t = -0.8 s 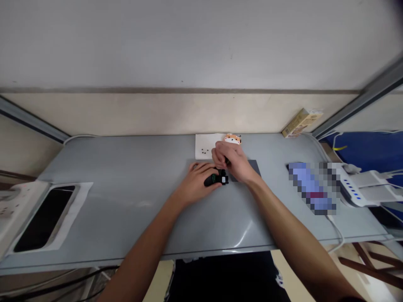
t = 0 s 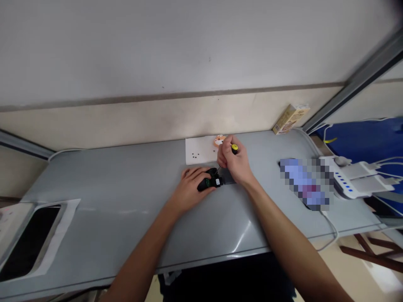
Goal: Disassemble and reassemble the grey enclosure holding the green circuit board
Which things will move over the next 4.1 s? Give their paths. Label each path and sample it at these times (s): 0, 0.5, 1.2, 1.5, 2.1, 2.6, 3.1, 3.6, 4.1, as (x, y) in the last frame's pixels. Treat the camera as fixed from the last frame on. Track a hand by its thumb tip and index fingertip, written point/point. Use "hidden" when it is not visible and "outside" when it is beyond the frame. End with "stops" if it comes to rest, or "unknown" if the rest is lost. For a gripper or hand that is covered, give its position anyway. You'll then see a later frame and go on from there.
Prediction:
black and yellow screwdriver: (230, 153) (225, 157) (224, 153) (231, 156) (228, 154) (228, 154) (230, 150) (236, 142) (233, 144)
left hand: (214, 188)/(211, 181) (214, 188)/(213, 179) (213, 187)/(213, 179) (212, 187)/(212, 180) (211, 187)/(213, 180) (211, 187)/(213, 179) (212, 187)/(214, 180) (213, 189)/(215, 180) (194, 171)/(195, 165)
right hand: (227, 139)/(227, 150) (220, 147)/(222, 156) (228, 136)/(217, 144) (226, 144)/(231, 151) (225, 142)/(223, 151) (221, 144)/(227, 151) (240, 133)/(234, 143) (248, 130)/(241, 138) (245, 131)/(237, 140)

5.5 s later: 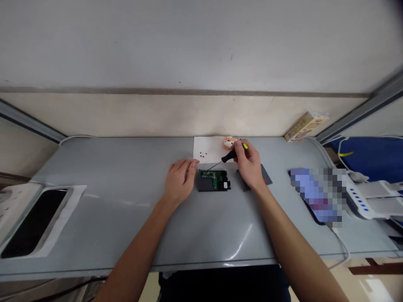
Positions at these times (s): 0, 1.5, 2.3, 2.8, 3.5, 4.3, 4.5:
black and yellow screwdriver: (229, 156) (212, 158) (213, 158) (218, 156) (217, 159) (221, 154) (217, 158)
left hand: (194, 165)/(200, 163) (203, 171)/(205, 173) stops
right hand: (237, 141)/(232, 150) (204, 150)/(212, 158) (200, 152)/(211, 163) (209, 142)/(216, 155) (218, 145)/(218, 148) (231, 139)/(215, 148) (217, 144)/(220, 149)

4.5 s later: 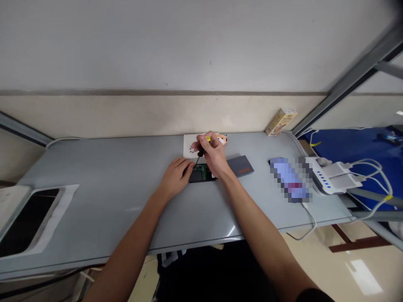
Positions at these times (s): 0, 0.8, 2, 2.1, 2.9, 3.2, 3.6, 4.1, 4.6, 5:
black and yellow screwdriver: (201, 149) (209, 147) (204, 151) (209, 149) (210, 145) (227, 144) (209, 151) (202, 149) (203, 146) (205, 150)
right hand: (201, 137)/(204, 142) (201, 135)/(208, 144) (204, 138)/(208, 145) (206, 136)/(210, 144) (215, 130)/(213, 134) (236, 127)/(234, 134) (208, 141)/(210, 147) (207, 139)/(198, 142) (197, 135)/(201, 143) (201, 137)/(209, 143)

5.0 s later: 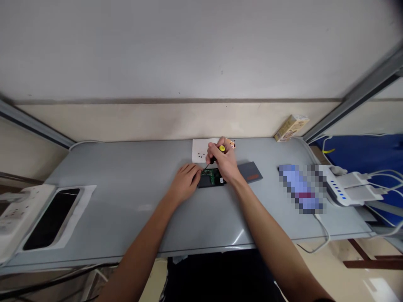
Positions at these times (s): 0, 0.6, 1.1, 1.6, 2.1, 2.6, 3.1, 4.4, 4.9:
black and yellow screwdriver: (215, 157) (221, 154) (218, 154) (220, 149) (221, 145) (222, 146) (244, 141) (231, 155) (231, 154)
left hand: (200, 172)/(203, 172) (200, 172)/(204, 172) (200, 172)/(204, 172) (200, 172)/(204, 173) (199, 171)/(202, 169) (200, 160)/(201, 160) (213, 155)/(213, 155) (218, 184)/(218, 176) (217, 184)/(219, 178)
right hand: (211, 144)/(219, 149) (212, 145)/(218, 152) (212, 144)/(218, 149) (225, 139)/(222, 142) (228, 138)/(224, 141) (235, 135)/(227, 141) (256, 133)/(249, 137) (228, 145)/(228, 156) (223, 150)/(225, 155)

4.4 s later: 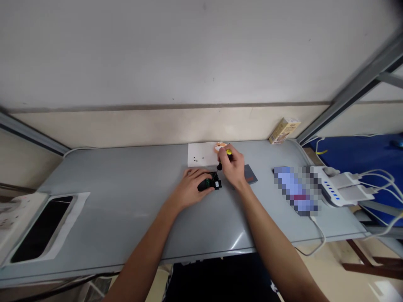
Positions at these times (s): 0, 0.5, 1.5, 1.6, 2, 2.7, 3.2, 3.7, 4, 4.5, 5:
right hand: (221, 149)/(222, 159) (216, 154)/(218, 159) (223, 150)/(225, 154) (221, 150)/(228, 154) (228, 145)/(222, 153) (228, 148)/(232, 155) (228, 148)/(230, 155) (224, 150)/(227, 155) (236, 144)/(224, 153) (232, 145)/(229, 154) (225, 147)/(223, 153)

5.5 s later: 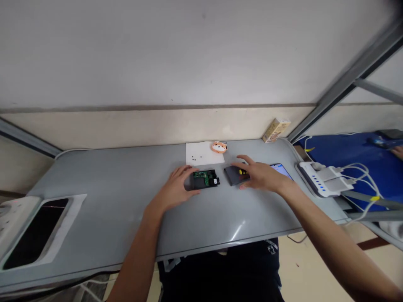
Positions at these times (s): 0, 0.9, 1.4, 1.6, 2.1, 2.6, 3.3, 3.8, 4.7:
black and yellow screwdriver: (244, 173) (218, 177) (233, 169) (252, 159) (224, 157) (226, 157) (228, 163) (227, 157) (232, 157)
enclosure base with green circuit board: (203, 180) (202, 181) (207, 181) (209, 180) (209, 175) (210, 171) (211, 171) (211, 170) (205, 172)
grey enclosure cover: (236, 174) (207, 177) (212, 176) (212, 177) (211, 173) (210, 167) (211, 166) (211, 165) (206, 167)
left hand: (199, 190)/(199, 171) (198, 189)/(197, 165) (202, 189)/(202, 169) (203, 189)/(202, 172) (198, 176)/(201, 173) (198, 169)/(201, 169) (199, 175)/(200, 170) (198, 175)/(201, 174) (194, 174)/(197, 170)
right hand: (243, 186)/(232, 166) (212, 188)/(206, 174) (222, 167)/(219, 166) (269, 148)/(256, 150) (231, 153)/(223, 155) (236, 151)/(225, 155) (237, 152)/(227, 160) (238, 150)/(228, 155) (245, 148)/(232, 153)

